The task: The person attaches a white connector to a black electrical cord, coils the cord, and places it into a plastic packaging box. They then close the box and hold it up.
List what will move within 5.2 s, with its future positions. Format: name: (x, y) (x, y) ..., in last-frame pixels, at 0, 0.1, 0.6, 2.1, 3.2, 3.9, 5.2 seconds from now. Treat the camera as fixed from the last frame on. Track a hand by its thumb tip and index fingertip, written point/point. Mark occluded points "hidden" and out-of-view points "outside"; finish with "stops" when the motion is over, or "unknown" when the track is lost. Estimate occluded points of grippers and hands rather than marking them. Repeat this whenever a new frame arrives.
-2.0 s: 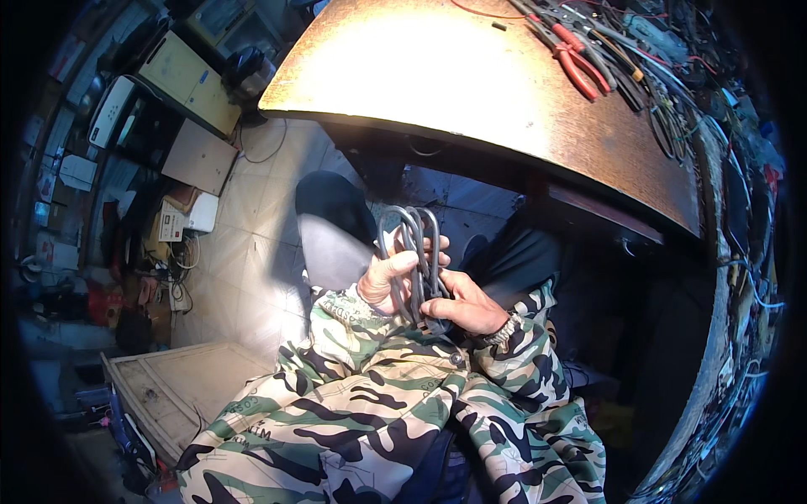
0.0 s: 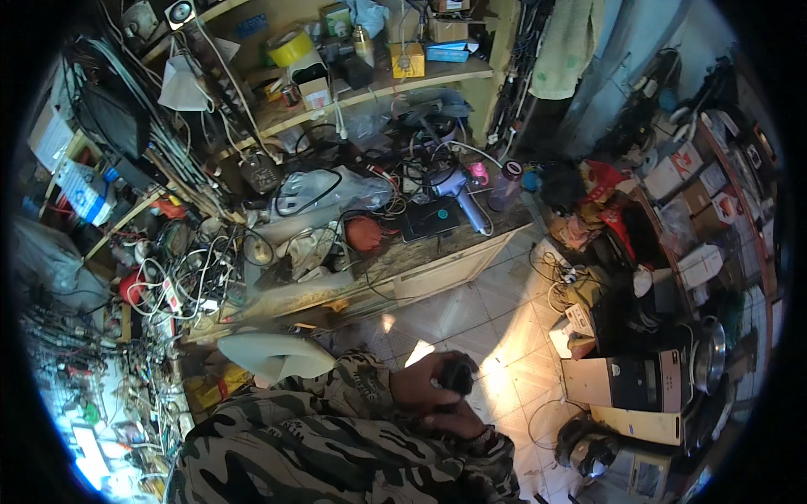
coiled black electrical cord: (455, 378) (444, 345) (388, 324) (338, 317) outside outside outside
left hand: (455, 398)/(473, 365) (464, 363)/(460, 329) (386, 331)/(392, 298) (347, 309)/(343, 306) outside outside outside
right hand: (424, 421)/(423, 390) (427, 397)/(439, 368) (396, 375)/(393, 355) (379, 336)/(352, 332) outside outside outside

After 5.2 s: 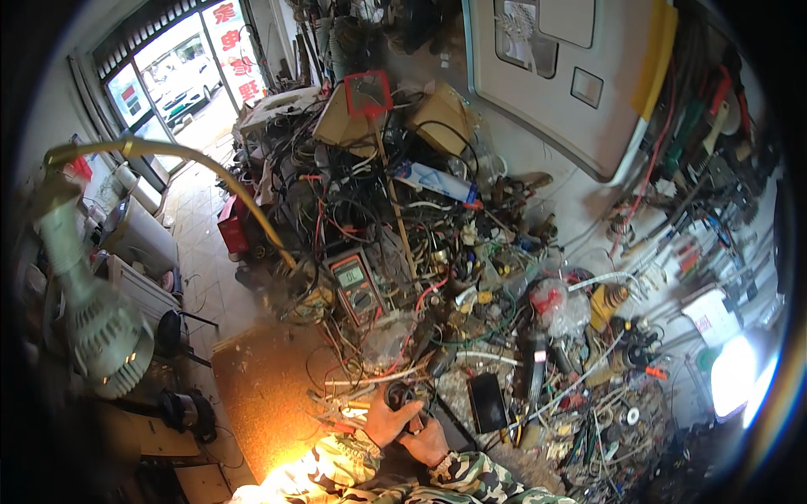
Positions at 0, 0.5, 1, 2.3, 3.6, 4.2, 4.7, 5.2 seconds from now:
coiled black electrical cord: (405, 402) (420, 364) (464, 372) (399, 434) (325, 466) (328, 466) stops
clear plastic packaging tray: (485, 168) (485, 168) (484, 161) (350, 451) (323, 467) (327, 475) stops
left hand: (416, 403)/(408, 391) (431, 357)/(426, 337) (486, 165)/(486, 166) (334, 473)/(341, 463) (312, 466)/(311, 457) (303, 459)/(307, 453) (307, 465)/(309, 456) (311, 465)/(309, 453)
right hand: (391, 434)/(403, 430) (409, 394)/(418, 390) (442, 396)/(447, 379) (405, 456)/(415, 449) (332, 477)/(333, 456) (350, 477)/(356, 463) (355, 473)/(356, 455) (347, 464)/(358, 461)

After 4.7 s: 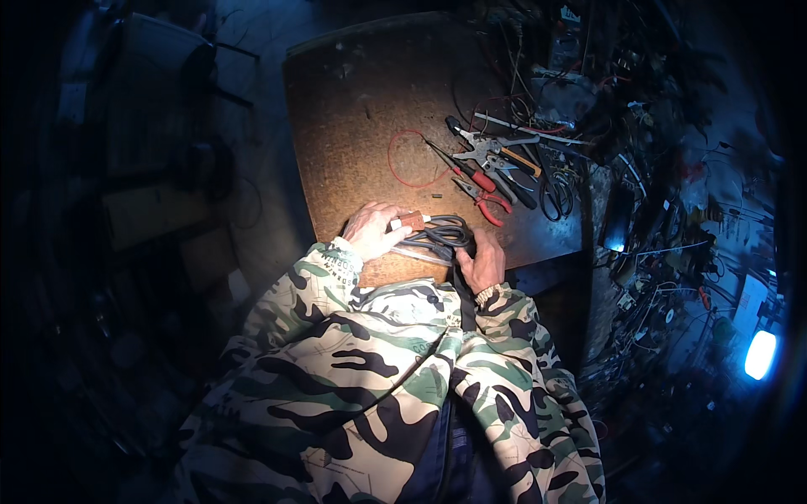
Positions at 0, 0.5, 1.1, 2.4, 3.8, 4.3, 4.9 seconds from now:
coiled black electrical cord: (435, 234) (437, 232) (431, 236) (416, 243) (420, 237) (421, 224) (434, 217)
clear plastic packaging tray: (422, 246) (425, 243) (422, 251) (416, 242) (417, 233) (420, 218) (434, 215)
left hand: (404, 228)/(406, 215) (409, 228)/(406, 211) (422, 244)/(424, 211) (408, 222)/(423, 220) (394, 260)/(401, 203) (401, 235)/(397, 192) (409, 226)/(414, 185)
right hand: (462, 249)/(471, 224) (459, 235)/(471, 233) (459, 232)/(461, 221) (453, 245)/(462, 219) (442, 254)/(438, 229) (434, 247)/(450, 220) (454, 246)/(470, 215)

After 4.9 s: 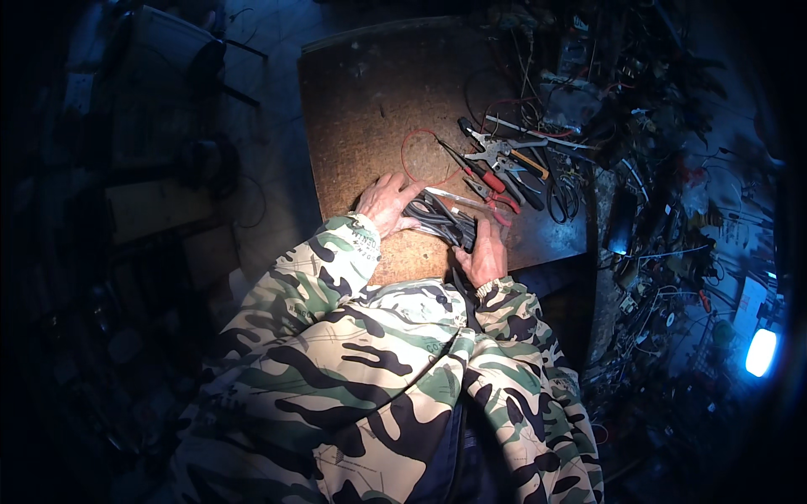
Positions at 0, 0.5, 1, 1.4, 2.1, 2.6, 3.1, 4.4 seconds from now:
left hand: (414, 227)/(421, 185) (417, 229)/(425, 188) (419, 227)/(419, 193) (418, 229)/(419, 196) (429, 220)/(420, 199) (419, 213)/(412, 196) (420, 213)/(419, 194) (414, 205)/(413, 196)
right hand: (460, 249)/(477, 218) (468, 242)/(482, 214) (471, 240)/(476, 208) (470, 238)/(478, 211) (470, 234)/(481, 209) (466, 236)/(480, 215) (470, 215)/(472, 213) (455, 244)/(459, 220)

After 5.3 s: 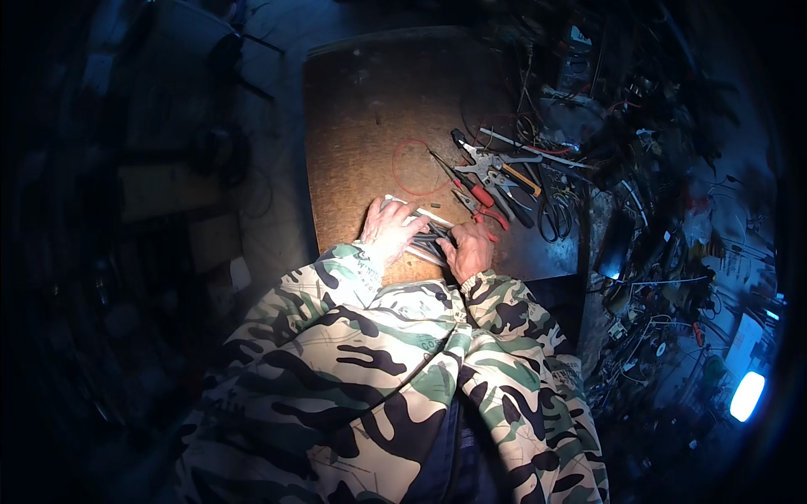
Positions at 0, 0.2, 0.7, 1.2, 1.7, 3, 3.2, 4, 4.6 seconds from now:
left hand: (409, 240)/(424, 218) (409, 237)/(427, 218) (408, 238)/(427, 216) (409, 237)/(427, 220) (413, 239)/(430, 220) (436, 240)/(429, 218) (439, 248)/(443, 224) (402, 233)/(408, 212) (421, 248)/(432, 226)
right hand: (442, 243)/(454, 237) (449, 257)/(468, 237) (462, 252)/(466, 252) (455, 261)/(461, 260) (459, 252)/(463, 238) (454, 252)/(460, 245) (455, 251)/(460, 245) (456, 250)/(459, 252) (457, 245)/(470, 250)

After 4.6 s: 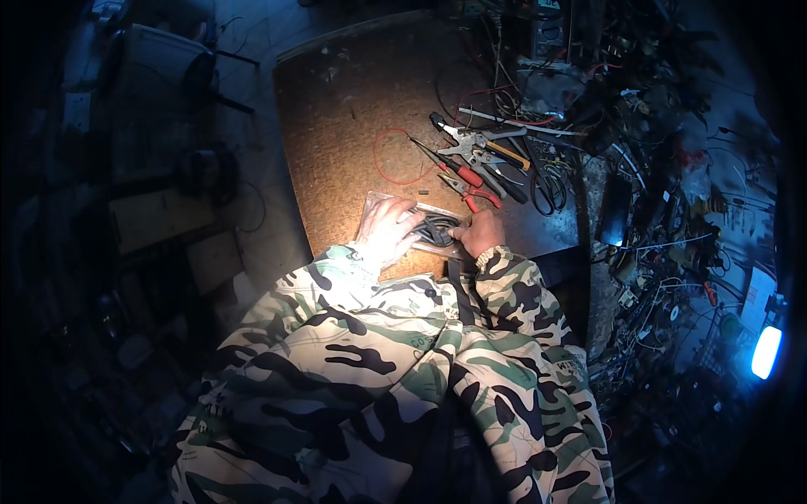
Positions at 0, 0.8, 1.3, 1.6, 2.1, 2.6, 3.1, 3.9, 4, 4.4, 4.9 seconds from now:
coiled black electrical cord: (426, 227) (416, 227) (414, 227) (408, 231) (400, 246) (406, 234) (414, 228) (409, 237) (410, 235) (417, 227) (414, 220)
clear plastic packaging tray: (421, 227) (412, 226) (414, 227) (407, 230) (400, 248) (404, 237) (412, 231) (406, 240) (408, 236) (416, 227) (410, 221)
long blue and white packaging card: hidden hidden outside outside (677, 3) (566, 242) (536, 196) (521, 170) stops
small blue, white and yellow label card: hidden hidden hidden hidden hidden hidden hidden (634, 107) (623, 121) (512, 210) (457, 237)
left hand: (413, 239)/(422, 215) (413, 261)/(440, 235) (413, 259)/(433, 236) (417, 246)/(438, 226) (405, 276)/(421, 251) (403, 268)/(417, 241) (409, 262)/(428, 234) (405, 264)/(422, 242) (412, 269)/(427, 240) (414, 257)/(439, 231) (423, 248)/(437, 224)
right hand: (451, 232)/(465, 235) (466, 226)/(475, 230) (590, 102)/(588, 97) (658, 26)/(655, 28) (669, 18)/(677, 17) (582, 252)/(584, 258) (552, 220)/(554, 217) (637, 120)/(640, 119) (630, 139)/(634, 130) (530, 219)/(526, 212) (465, 241)/(459, 228)

